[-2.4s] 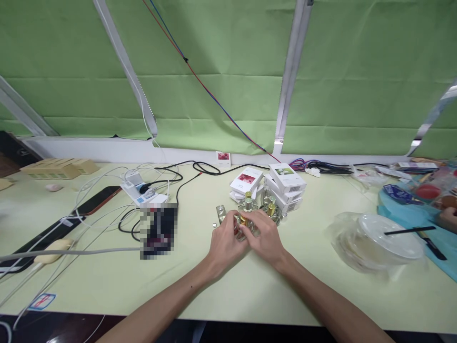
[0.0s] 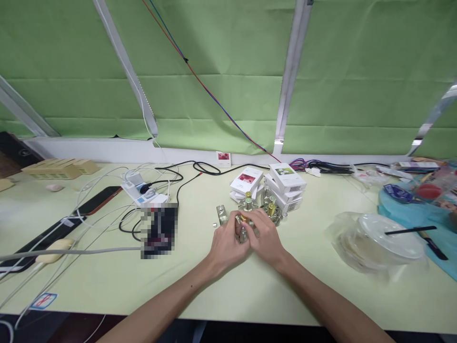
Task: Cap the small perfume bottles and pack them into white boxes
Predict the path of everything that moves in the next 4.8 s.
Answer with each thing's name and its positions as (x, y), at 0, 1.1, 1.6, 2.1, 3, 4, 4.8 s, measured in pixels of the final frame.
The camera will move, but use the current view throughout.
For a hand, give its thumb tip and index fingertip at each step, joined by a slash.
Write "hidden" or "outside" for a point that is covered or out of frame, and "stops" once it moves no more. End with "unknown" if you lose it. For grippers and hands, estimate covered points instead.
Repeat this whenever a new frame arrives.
small glass perfume bottle with gold cap: (242, 228) (242, 226) (242, 226) (243, 226) (244, 225) (244, 221) (247, 213)
right hand: (247, 221)/(238, 213) (249, 221)/(237, 210) (249, 220)/(237, 213) (247, 221)/(238, 214) (245, 220)/(241, 214) (252, 217)/(248, 213) (242, 229)/(238, 236)

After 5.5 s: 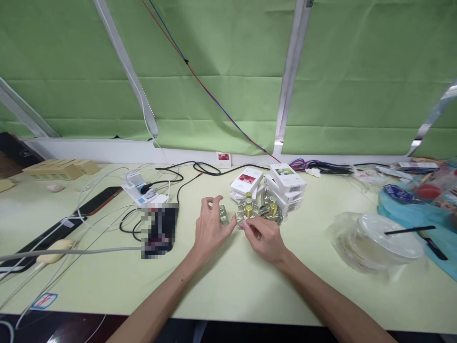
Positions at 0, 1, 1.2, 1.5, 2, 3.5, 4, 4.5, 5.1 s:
small clear glass perfume bottle: (223, 215) (224, 218) (223, 220) (223, 223) (224, 231) (239, 230) (241, 231) (242, 231) (247, 231)
small silver spray pump: hidden hidden hidden hidden hidden hidden (227, 213) (235, 211) (243, 218)
left hand: (232, 214)/(223, 199) (231, 228)/(222, 216) (231, 231)/(223, 218) (225, 238)/(226, 217) (217, 247)/(232, 224) (228, 238)/(231, 221) (228, 216)/(228, 214) (234, 214)/(235, 210) (243, 224)/(248, 220)
right hand: (247, 224)/(243, 230) (247, 223)/(243, 230) (246, 223)/(242, 229) (245, 223)/(241, 223) (244, 226)/(238, 218) (237, 233)/(238, 222) (242, 231)/(242, 222) (243, 231)/(242, 220) (245, 229)/(244, 206)

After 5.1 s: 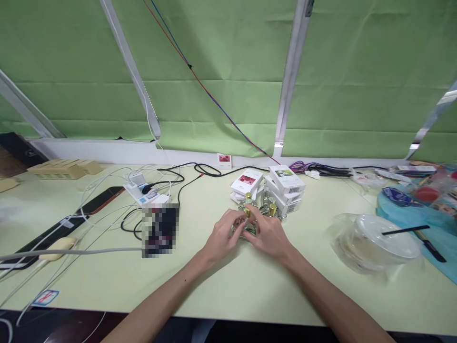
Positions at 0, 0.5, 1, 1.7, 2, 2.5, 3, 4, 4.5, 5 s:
left hand: (243, 224)/(248, 219) (243, 223)/(248, 220) (244, 224)/(250, 220) (245, 224)/(248, 217) (233, 213)/(237, 215) (231, 220)/(237, 225) (232, 227)/(238, 227) (246, 231)/(244, 228) stops
right hand: (245, 228)/(244, 206) (245, 228)/(244, 208) (247, 228)/(243, 209) (247, 227)/(242, 214) (243, 225)/(243, 214) (246, 223)/(240, 220) (247, 223)/(241, 222) stops

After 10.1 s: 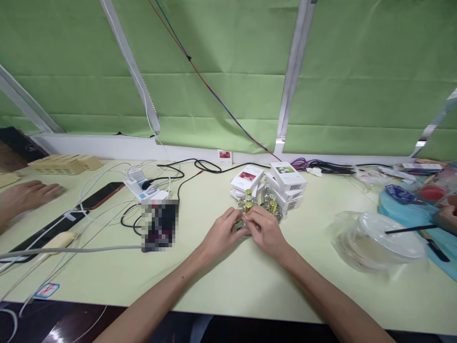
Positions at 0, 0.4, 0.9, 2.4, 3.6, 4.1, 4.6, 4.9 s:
right hand: (247, 218)/(245, 226) (247, 218)/(244, 224) (248, 218)/(243, 212) (248, 218)/(244, 210) (288, 205)/(286, 208) (287, 213)/(285, 213) (288, 215)/(287, 213) (288, 205)/(289, 206)

